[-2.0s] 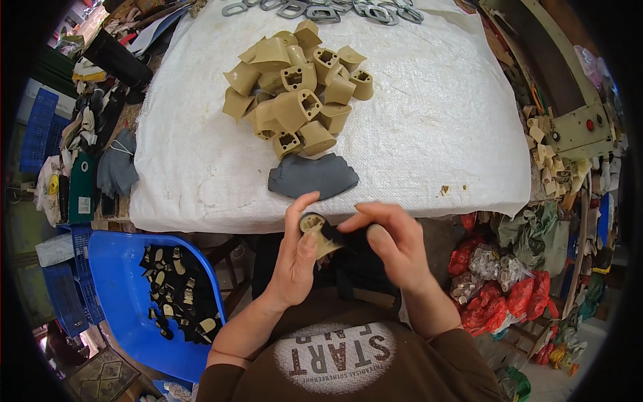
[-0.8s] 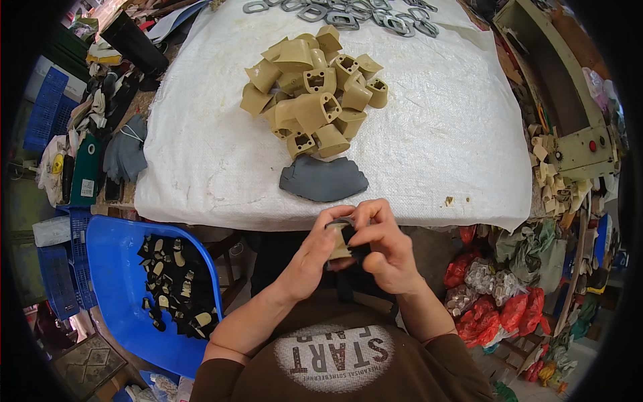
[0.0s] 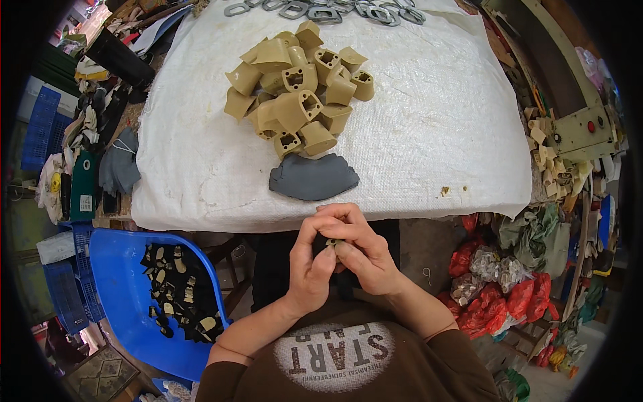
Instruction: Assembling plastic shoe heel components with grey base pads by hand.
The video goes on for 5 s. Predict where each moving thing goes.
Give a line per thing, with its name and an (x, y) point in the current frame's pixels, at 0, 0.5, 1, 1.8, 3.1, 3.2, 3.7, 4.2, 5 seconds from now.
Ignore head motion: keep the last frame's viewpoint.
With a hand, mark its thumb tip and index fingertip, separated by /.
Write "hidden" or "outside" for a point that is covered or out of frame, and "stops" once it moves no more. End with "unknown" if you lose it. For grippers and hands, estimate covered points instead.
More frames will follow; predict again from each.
tan heel with dark cover: (330, 244) (342, 260) (327, 243) (331, 230) (332, 228) (322, 224) (337, 248) (320, 252) hidden
left hand: (328, 247)/(333, 222) (353, 276)/(345, 229) (327, 241)/(329, 218) (324, 237)/(325, 199) (313, 220)/(334, 209) (292, 210)/(329, 207) (326, 238)/(323, 227) (336, 261)/(311, 234) (249, 246)/(249, 234)
right hand: (338, 251)/(319, 229) (331, 241)/(334, 252) (337, 242)/(316, 222) (341, 239)/(331, 200) (339, 234)/(324, 213) (339, 239)/(330, 209) (346, 231)/(344, 236) (326, 238)/(330, 234) (324, 185)/(325, 178)

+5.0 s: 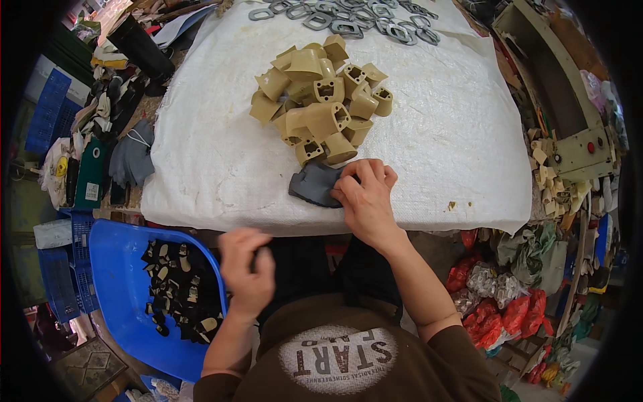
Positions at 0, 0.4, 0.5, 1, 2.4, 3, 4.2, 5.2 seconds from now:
tan plastic heel: (339, 149) (339, 149) (339, 149) (339, 149) (387, 193) (391, 213) (353, 237) (356, 257)
grey cover pad: (320, 185) (331, 182) (337, 185) (322, 204) (310, 207) (299, 207) (323, 231) (341, 249)
left hand: (262, 250)/(264, 238) (328, 215)/(334, 205) (329, 218)/(332, 205) (323, 213)/(325, 203) (312, 216)/(321, 205) (295, 213)/(311, 190) (318, 234)/(335, 208) (350, 262)/(366, 254)
right hand: (338, 194)/(340, 187) (356, 181)/(358, 177) (377, 185)/(379, 180) (348, 174)/(350, 158) (381, 205)/(390, 176) (382, 231)/(397, 191) (350, 253)/(361, 224) (354, 272)/(353, 247)

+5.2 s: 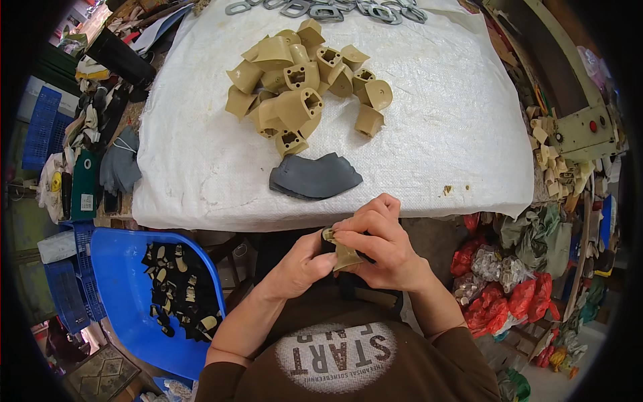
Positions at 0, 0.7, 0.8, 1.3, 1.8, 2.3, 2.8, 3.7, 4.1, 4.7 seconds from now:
tan plastic heel: (343, 250) (349, 241) (349, 242) (348, 249) (319, 238) (318, 235) (327, 234) (340, 241) (334, 235) (340, 240)
grey cover pad: (325, 242) (332, 240) (334, 241) (368, 251) (332, 220) (333, 234) (338, 231) (355, 237) (335, 225) (353, 238)
left hand: (337, 256)/(356, 246) (333, 259)/(330, 245) (344, 261)/(334, 248) (303, 251)/(304, 213) (320, 249)/(321, 215) (328, 245)/(320, 224) (312, 232)/(319, 203) (324, 232)/(341, 206) (317, 216)/(349, 214) (332, 248)/(349, 230)
right hand: (343, 266)/(338, 240) (340, 257)/(347, 224) (339, 263)/(345, 230) (349, 261)/(342, 237) (359, 238)/(361, 213) (338, 242)/(339, 234) (357, 256)/(347, 226) (346, 230)/(338, 208) (341, 242)/(339, 233) (349, 250)/(342, 218)

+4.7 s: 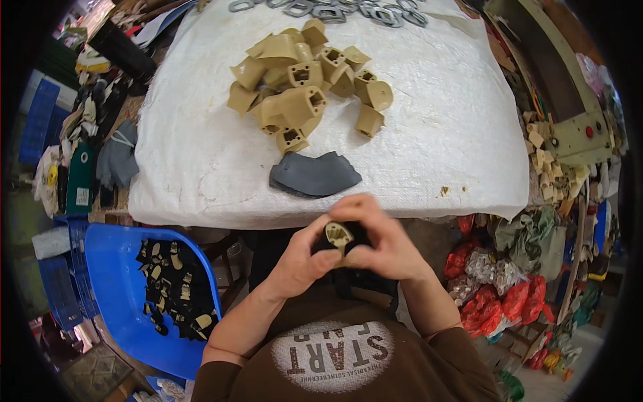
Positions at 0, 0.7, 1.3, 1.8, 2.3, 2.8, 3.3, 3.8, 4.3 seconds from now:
tan plastic heel: (339, 238) (336, 244) (344, 259) (328, 241) (338, 217) (332, 240) (340, 252) (330, 236) (346, 237)
grey cover pad: (352, 236) (325, 240) (335, 256) (320, 238) (326, 237) (341, 246) (335, 235) (330, 223) (336, 242)
left hand: (332, 245)/(348, 228) (332, 246)/(334, 221) (352, 270)/(349, 229) (328, 243)/(335, 219) (343, 243)/(324, 199) (327, 239)/(328, 203) (342, 250)/(348, 223) (316, 229)/(329, 211) (303, 228)/(319, 208)
right hand: (348, 248)/(341, 216) (344, 249)/(326, 228) (335, 238)/(333, 249) (339, 240)/(320, 218) (338, 235)/(340, 196) (348, 229)/(341, 209) (340, 238)/(325, 232) (335, 240)/(325, 205) (348, 227)/(350, 227)

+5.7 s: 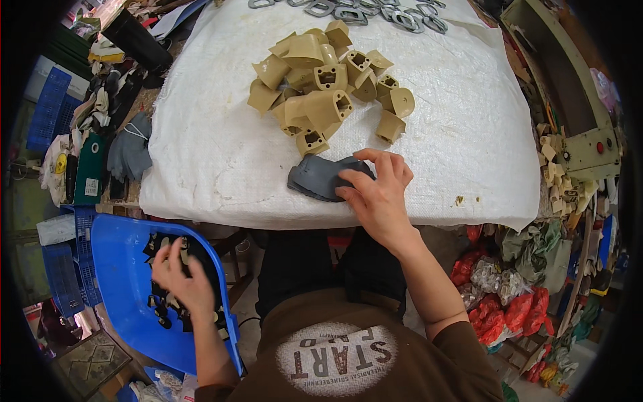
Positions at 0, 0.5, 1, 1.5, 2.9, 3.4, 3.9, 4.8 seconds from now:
tan plastic heel: (390, 127) (390, 127) (390, 127) (392, 128) (406, 187) (375, 251) (362, 252) (360, 232)
grey cover pad: (325, 177) (335, 171) (330, 189) (354, 203) (332, 210) (327, 216) (319, 228) (343, 226)
tan plastic heel: (400, 103) (400, 103) (400, 103) (407, 106) (408, 136) stops
left hand: (189, 262)/(178, 242) (330, 205)/(339, 194) (337, 204)/(345, 189) (353, 211)/(355, 180) (317, 214)/(340, 192) (321, 226)/(341, 195) (329, 237)/(352, 203) (338, 244)/(339, 208)
right hand: (345, 191)/(345, 175) (362, 171)/(365, 168) (360, 203)/(368, 190) (387, 144)/(403, 123) (402, 202)/(412, 173) (364, 270)/(393, 222) (353, 273)/(377, 235) (356, 253)/(363, 220)

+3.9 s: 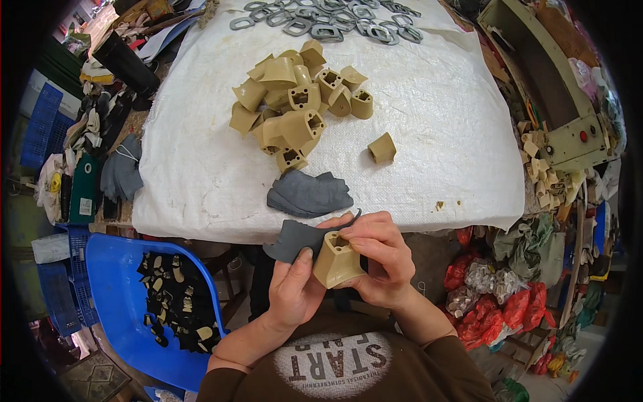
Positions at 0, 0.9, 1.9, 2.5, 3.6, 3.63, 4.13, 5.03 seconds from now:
tan plastic heel: (338, 260) (338, 243) (337, 255) (336, 263) (325, 250) (323, 249) (313, 238) (335, 254)
grey cover pad: (298, 240) (321, 238) (322, 252) (352, 266) (338, 244) (336, 243) (328, 240) (351, 248)
left hand: (308, 249)/(330, 216) (318, 255)/(319, 221) (323, 255)/(327, 238) (344, 280)/(330, 272) (332, 259)/(325, 237) (331, 257)/(324, 238) (311, 247)/(315, 229) (318, 242)/(343, 224)
right hand: (333, 281)/(352, 244) (338, 263)/(341, 231) (333, 277)/(338, 243) (334, 278)/(337, 251) (344, 249)/(348, 247) (343, 249)/(347, 248) (331, 267)/(324, 245) (354, 265)/(348, 251)

